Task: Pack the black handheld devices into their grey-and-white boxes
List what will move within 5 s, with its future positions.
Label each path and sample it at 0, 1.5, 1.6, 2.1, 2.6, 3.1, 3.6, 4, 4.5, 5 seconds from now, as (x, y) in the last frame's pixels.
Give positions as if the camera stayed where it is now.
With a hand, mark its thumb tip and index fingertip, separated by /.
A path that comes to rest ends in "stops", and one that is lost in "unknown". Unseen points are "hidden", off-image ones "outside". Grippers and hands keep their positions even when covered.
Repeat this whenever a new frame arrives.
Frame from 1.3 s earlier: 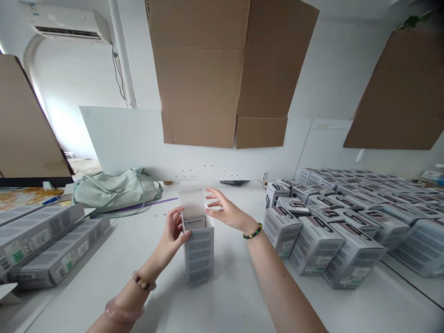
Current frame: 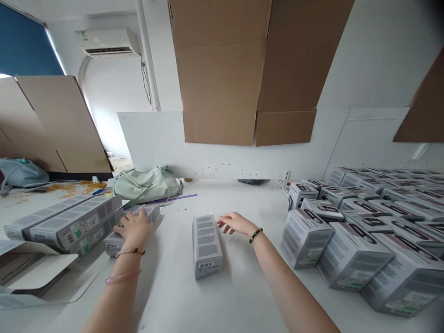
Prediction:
grey-and-white box: (132, 231) (213, 236) (212, 236) (210, 239) (217, 227) (221, 229) (206, 236) (242, 276) (227, 256) (231, 257)
black handheld device: hidden hidden hidden hidden hidden hidden (251, 196) (238, 197) (239, 194) (273, 193)
left hand: (156, 218)/(147, 212) (206, 236)/(206, 200) (207, 237)/(208, 200) (204, 238)/(207, 201) (209, 239)/(213, 209) (211, 241)/(216, 213) (200, 231)/(175, 189) (242, 278)/(229, 222) (231, 247)/(216, 207) (233, 254)/(221, 211)
right hand: (217, 219)/(218, 227) (236, 185)/(231, 170) (239, 186)/(233, 170) (242, 190)/(226, 184) (240, 189)/(232, 183) (236, 186)/(235, 195) (215, 227)/(219, 173) (243, 194)/(244, 190) (235, 198)/(236, 194) (297, 182)/(281, 169)

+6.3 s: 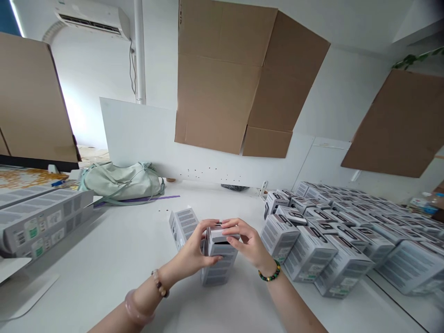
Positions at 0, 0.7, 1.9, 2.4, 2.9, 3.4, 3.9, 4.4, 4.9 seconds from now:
grey-and-white box: (184, 227) (184, 227) (176, 240) (178, 260) (177, 262) (190, 255) (110, 247) stops
grey-and-white box: (219, 254) (216, 251) (267, 210) stops
grey-and-white box: (45, 220) (45, 220) (42, 212) (136, 227) (143, 213) (150, 197) (195, 226) (211, 256) (213, 248)
left hand: (220, 256)/(217, 226) (217, 251)/(215, 229) (67, 209)/(53, 199) (139, 212)/(121, 205) unknown
right hand: (227, 238)/(222, 236) (223, 249)/(215, 238) (187, 253)/(180, 250) (197, 242)/(192, 257) (192, 248)/(189, 244) (194, 244)/(195, 236) (222, 220)/(219, 207) (221, 227)/(209, 225) (212, 248)/(214, 221)

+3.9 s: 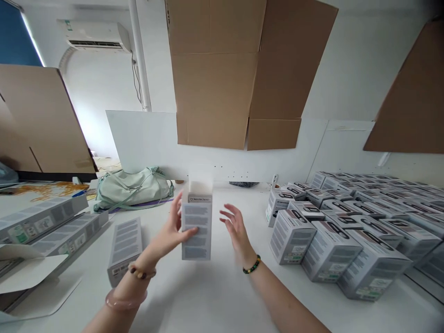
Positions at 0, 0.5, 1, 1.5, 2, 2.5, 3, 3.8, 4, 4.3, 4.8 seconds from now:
grey-and-white box: (197, 228) (214, 257) (216, 249) (216, 250) (221, 256) (209, 235) (203, 244) (210, 251) (212, 251) (212, 244) (211, 243)
black handheld device: hidden hidden hidden hidden hidden (225, 194) (225, 194) (242, 178) (208, 211) (207, 224) (208, 224)
left hand: (196, 225)/(182, 192) (211, 238)/(216, 235) (209, 244)/(211, 231) (207, 237)/(214, 236) (215, 246)/(221, 231) (182, 207)/(178, 197) (199, 217)/(193, 202) (205, 235)/(200, 207) (207, 240)/(199, 209) (207, 237)/(199, 210) (208, 238)/(206, 213)
right hand: (226, 219)/(224, 206) (225, 226)/(213, 225) (216, 249)/(217, 221) (212, 241)/(209, 238) (228, 234)/(223, 201) (213, 239)/(217, 216) (217, 216)/(217, 208) (268, 171)/(258, 162) (216, 195)/(215, 191) (210, 214)/(212, 218) (210, 220)/(208, 204)

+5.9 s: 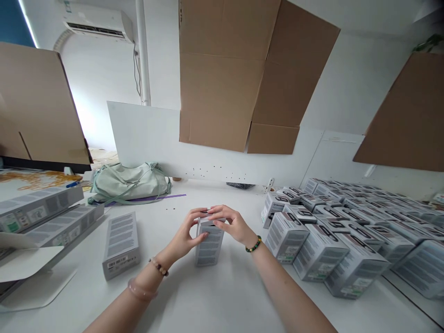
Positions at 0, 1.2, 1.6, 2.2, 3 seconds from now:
grey-and-white box: (210, 240) (259, 226) stops
grey-and-white box: (22, 255) (22, 255) (61, 224) (99, 194) (218, 258)
left hand: (207, 231)/(207, 217) (169, 207)/(174, 201) unknown
right hand: (213, 222)/(208, 220) (205, 252)/(196, 252) (196, 268)/(187, 275) (201, 256)/(194, 250) (223, 245)/(207, 228)

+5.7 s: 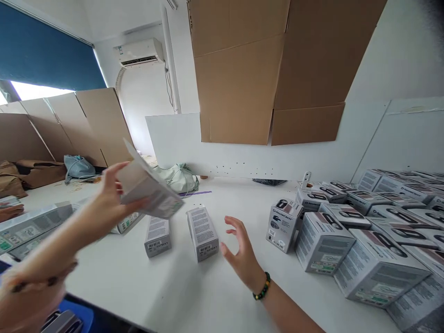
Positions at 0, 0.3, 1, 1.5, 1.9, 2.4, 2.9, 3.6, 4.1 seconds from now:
grey-and-white box: (151, 190) (219, 216) (226, 238) (219, 242) (233, 231) (225, 227) (229, 235) (241, 248) (241, 248)
black handheld device: hidden hidden (251, 193) (251, 193) (251, 193) (245, 192) (243, 199) (240, 217) hidden
left hand: (151, 197)/(128, 166) (228, 230)/(201, 194) (201, 193)/(203, 192) (201, 200)/(202, 201) (215, 208)/(203, 175) (213, 203)/(219, 203) (218, 214)/(215, 194) (236, 239)/(229, 207) (237, 241)/(239, 233)
right hand: (222, 243)/(224, 220) (214, 244)/(239, 211) (222, 255)/(227, 213) (219, 262)/(221, 219) (228, 234)/(232, 213) (241, 196)/(244, 192) (236, 186)/(239, 184) (233, 217)/(238, 210) (241, 223)/(244, 199)

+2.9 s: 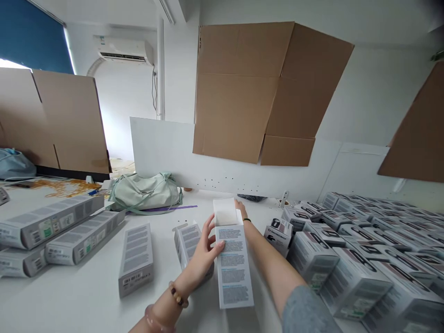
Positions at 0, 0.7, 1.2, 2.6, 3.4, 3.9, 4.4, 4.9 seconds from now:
grey-and-white box: (234, 262) (244, 275) (246, 275) (299, 269) stops
grey-and-white box: (52, 220) (52, 220) (52, 220) (52, 220) (70, 220) (242, 210) (263, 283) (252, 286)
black handheld device: (240, 218) (247, 240) hidden hidden hidden hidden hidden hidden
left hand: (224, 237)/(216, 213) (242, 266)/(231, 228) (246, 268)/(244, 259) (226, 243)/(234, 243) (82, 215)/(65, 216) (220, 230)/(207, 201) (217, 207)/(215, 203) (212, 212)/(215, 219)
right hand: (229, 203)/(231, 200) (239, 241)/(243, 232) (251, 248)/(248, 220) (291, 304)/(279, 305) (238, 318)/(230, 329) (236, 245)/(248, 213) (245, 278)/(230, 234) (237, 283)/(226, 241)

